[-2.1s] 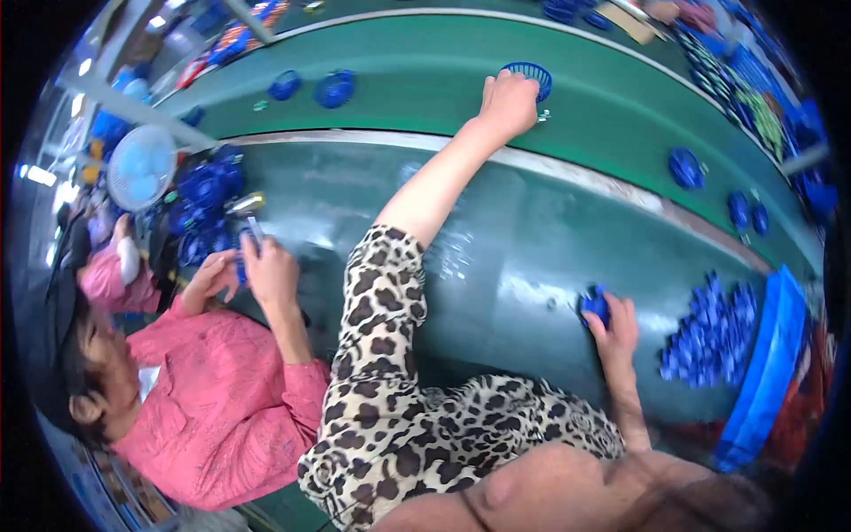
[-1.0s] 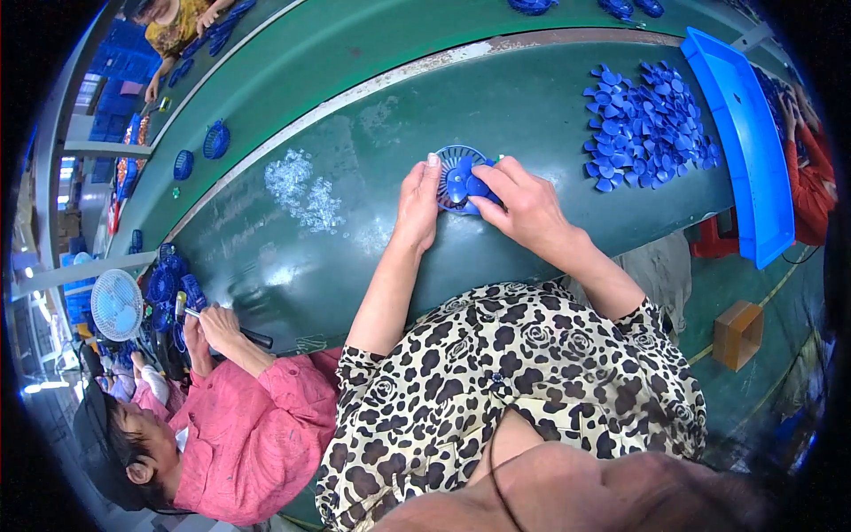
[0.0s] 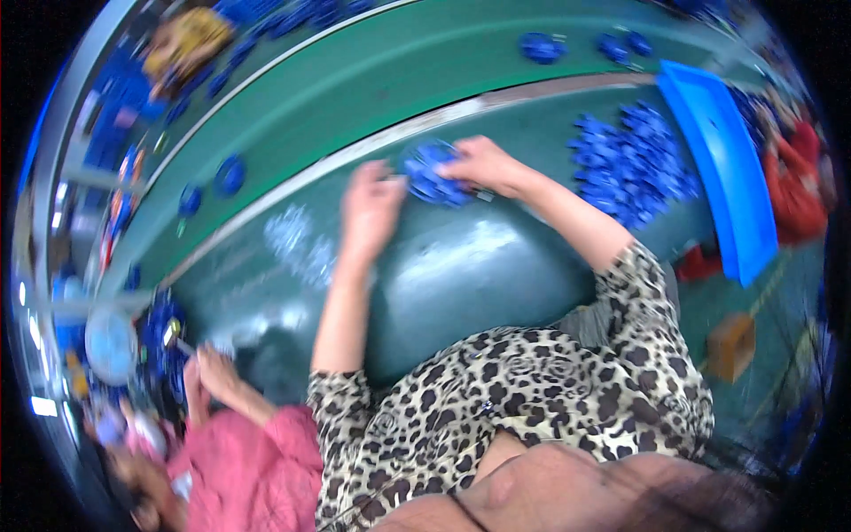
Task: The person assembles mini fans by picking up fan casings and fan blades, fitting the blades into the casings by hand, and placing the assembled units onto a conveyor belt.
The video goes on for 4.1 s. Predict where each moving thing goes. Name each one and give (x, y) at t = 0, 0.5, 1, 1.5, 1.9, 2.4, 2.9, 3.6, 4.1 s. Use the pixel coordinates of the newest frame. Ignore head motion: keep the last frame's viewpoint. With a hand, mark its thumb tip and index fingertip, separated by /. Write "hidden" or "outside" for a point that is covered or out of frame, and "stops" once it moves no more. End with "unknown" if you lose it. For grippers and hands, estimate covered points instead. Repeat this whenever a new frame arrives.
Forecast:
blue round fan casing: (435, 173) (512, 52) stops
blue fan blade: (435, 173) (512, 52) stops
blue round fan casing: (230, 174) (228, 175) (371, 129) (467, 225) (480, 242) stops
blue fan blade: hidden (591, 133) (500, 138) (457, 199) (155, 175) (277, 249) (252, 280) (252, 280) hidden
blue round fan casing: hidden (188, 199) (188, 199) (188, 199) (188, 199) (188, 199) (188, 199) (188, 199) (233, 158)
left hand: (402, 181)/(384, 166) (229, 188)/(225, 193) (371, 159)/(366, 150) (465, 220)/(464, 201) (109, 276)/(73, 248) (264, 287)/(262, 266) (394, 334)/(389, 322) (441, 198)/(433, 178) (244, 159)/(230, 157)
right hand: (440, 171)/(454, 174) (597, 141)/(603, 138) (508, 154)/(515, 128) (476, 222)/(470, 180) (510, 231)/(508, 209) (526, 209)/(525, 199) (543, 202)/(542, 191) (587, 203)/(588, 182) (557, 172)/(555, 151)

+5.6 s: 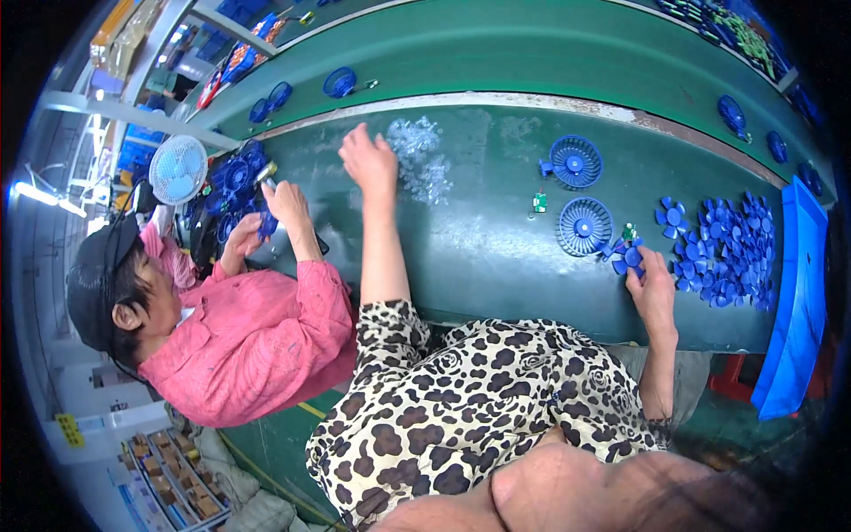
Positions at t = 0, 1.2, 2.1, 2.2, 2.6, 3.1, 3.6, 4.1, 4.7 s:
blue fan blade: hidden (367, 226) (366, 225) (366, 225) (366, 225) (366, 225) (364, 218) (226, 69) hidden
blue round fan casing: (574, 162) (574, 162) (558, 154) (549, 156) (567, 179) (572, 205) (639, 87) stops
blue fan blade: (626, 257) (638, 251) (647, 257) (646, 235) (570, 186) (569, 199) (732, 120) stops
left hand: (386, 138)/(371, 126) (378, 234)/(359, 220) (550, 133)/(549, 141) (543, 134)/(550, 145) (561, 166)/(568, 174) (561, 194)/(554, 177) (374, 226)/(357, 215) (269, 70)/(228, 57) (432, 16)/(419, 8)
right hand: (634, 272)/(640, 249) (639, 270)/(645, 245) (646, 263)/(658, 245) (643, 242)/(656, 221) (572, 199)/(577, 176) (566, 207)/(577, 185) (615, 134)/(618, 122) (670, 221)/(672, 212) (679, 242)/(682, 234)

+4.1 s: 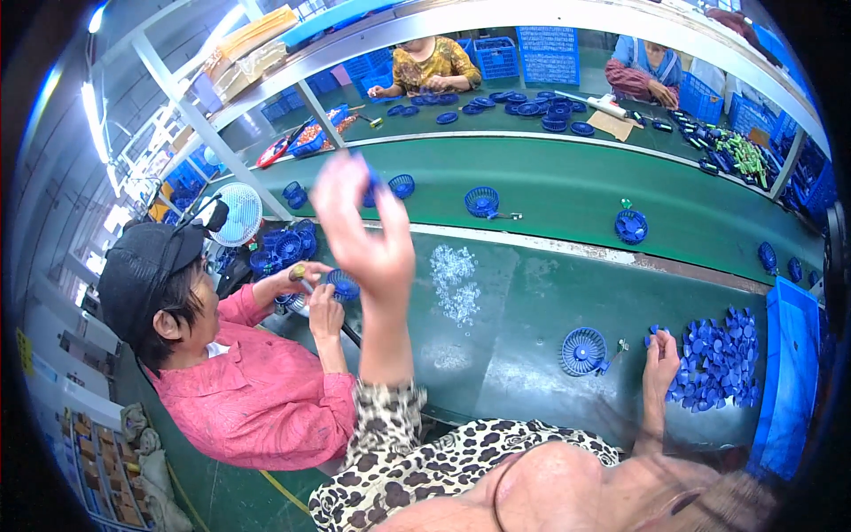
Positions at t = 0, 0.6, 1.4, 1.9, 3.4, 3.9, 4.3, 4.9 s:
blue round fan casing: (582, 351) (582, 351) (582, 351) hidden (588, 349) (590, 340) (601, 340) (608, 334)
blue round fan casing: (481, 202) (481, 202) (548, 270) (567, 329) (684, 240) stops
blue fan blade: (657, 338) (657, 338) (652, 332) (598, 349) (685, 240) stops
blue fan blade: hidden hidden hidden hidden (692, 326) (695, 326) (598, 340) (589, 334)
left hand: (383, 189)/(361, 166) (481, 159)/(472, 149) (530, 252)/(545, 262) (545, 304)/(561, 317) (562, 336)/(566, 329) (562, 340)/(563, 333) (561, 325)/(570, 331) (562, 336)/(562, 327)
right hand: (656, 340)/(658, 333) (663, 356)/(665, 350) (648, 341)/(657, 330) (587, 361)/(600, 342) (696, 312)/(701, 309) (687, 335)/(700, 326) (582, 362)/(592, 349) (568, 354)/(579, 339)

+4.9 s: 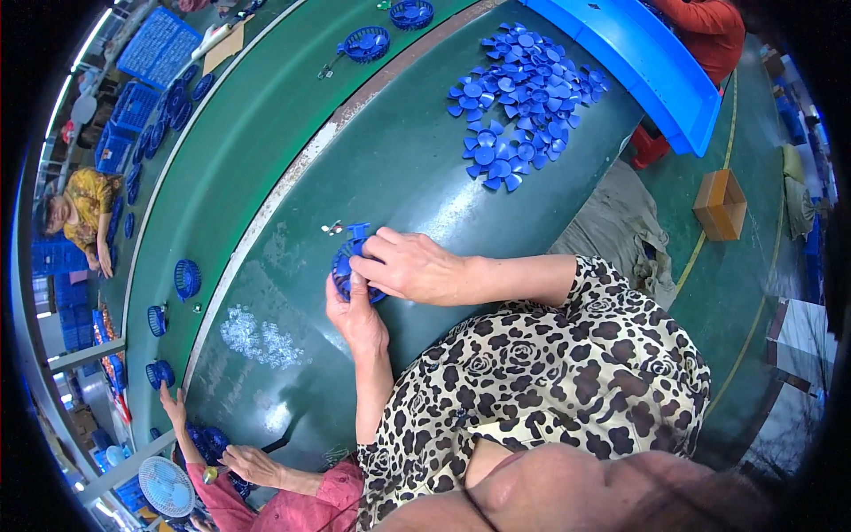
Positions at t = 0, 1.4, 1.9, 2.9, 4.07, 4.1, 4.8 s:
blue round fan casing: (356, 270) (268, 127) stops
blue round fan casing: (186, 278) (206, 245) (258, 256) (372, 281) (319, 322) (322, 320) (231, 166)
blue fan blade: (356, 270) (268, 126) stops
blue fan blade: hidden (476, 160) (430, 219) (440, 243) (341, 301) (342, 300) (231, 166)
blue round fan casing: (157, 319) (157, 319) (157, 319) (157, 319) (157, 319) (157, 319) (184, 247)
left hand: (356, 272)/(350, 261) (193, 248)/(185, 248) (239, 255)/(251, 252) (354, 274)/(347, 264) (374, 265)/(367, 258) (375, 266)/(367, 259) (196, 226)/(178, 232)
right hand: (378, 281)/(368, 262) (484, 172)/(474, 153) (475, 189)/(471, 176) (440, 247)/(433, 232) (395, 261)/(381, 236) (398, 254)/(382, 224) (484, 188)/(482, 166)

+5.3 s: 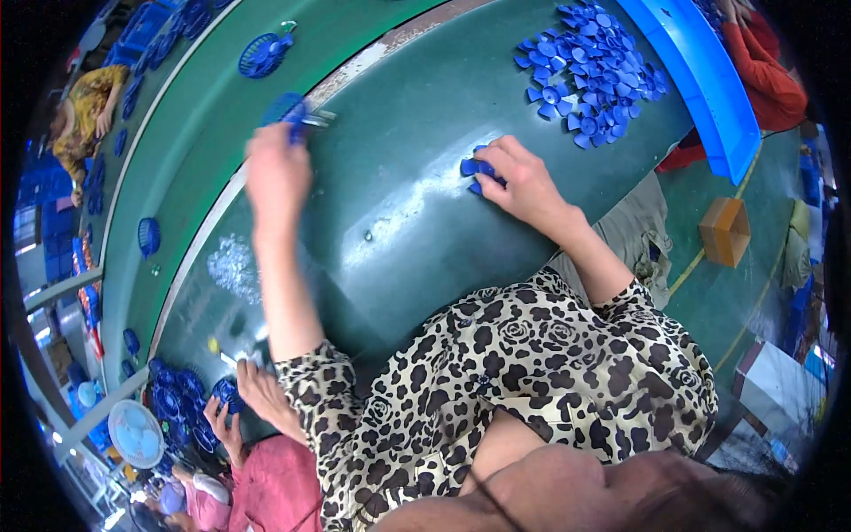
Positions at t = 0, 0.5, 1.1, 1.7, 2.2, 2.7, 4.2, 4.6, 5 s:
blue round fan casing: (285, 117) (376, 174) (378, 231) (379, 245) (237, 137) (207, 77) stops
blue fan blade: (481, 170) (494, 182) (473, 184) (377, 239) (237, 136) (207, 77) stops
blue round fan casing: (149, 235) (149, 235) (149, 235) (149, 235) (149, 235) (172, 205) (379, 221) (373, 230) (342, 176)
blue fan blade: hidden hidden hidden hidden hidden (507, 78) (387, 220) (384, 211) (353, 164)
left hand: (292, 140)/(285, 124) (347, 158)/(333, 154) (347, 190)/(366, 187) (386, 202)/(383, 193) (238, 123)/(253, 125) (183, 204)/(177, 202) (352, 199)/(378, 194) (388, 200)/(382, 187) (351, 167)/(335, 161)
right hand: (483, 178)/(482, 160) (484, 179)/(485, 151) (476, 179)/(477, 155) (412, 203)/(409, 163) (398, 149)/(398, 124) (509, 102)/(505, 71) (411, 222)/(403, 202) (417, 211)/(394, 178) (361, 176)/(346, 158)

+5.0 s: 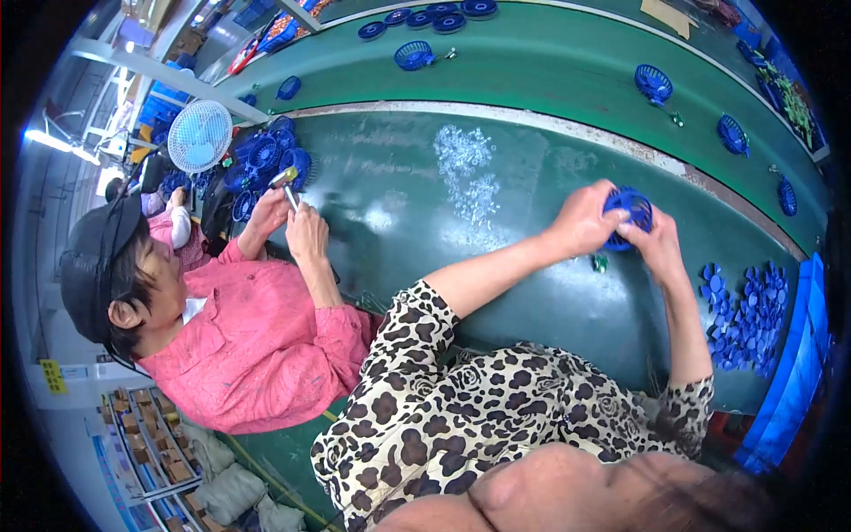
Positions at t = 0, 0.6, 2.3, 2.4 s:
blue round fan casing: (625, 217) (657, 113) stops
blue fan blade: (625, 217) (657, 112) stops
blue round fan casing: (414, 56) (446, 69) (583, 391) (576, 394)
blue fan blade: (714, 283) (714, 283) (598, 327) (594, 329)
left hand: (623, 216)/(614, 202) (436, 77)/(435, 73) (600, 294)/(600, 277) (599, 298)/(598, 281)
right hand: (622, 227)/(621, 209) (671, 299)/(683, 284) (606, 303)/(618, 290) (603, 307)/(614, 295)

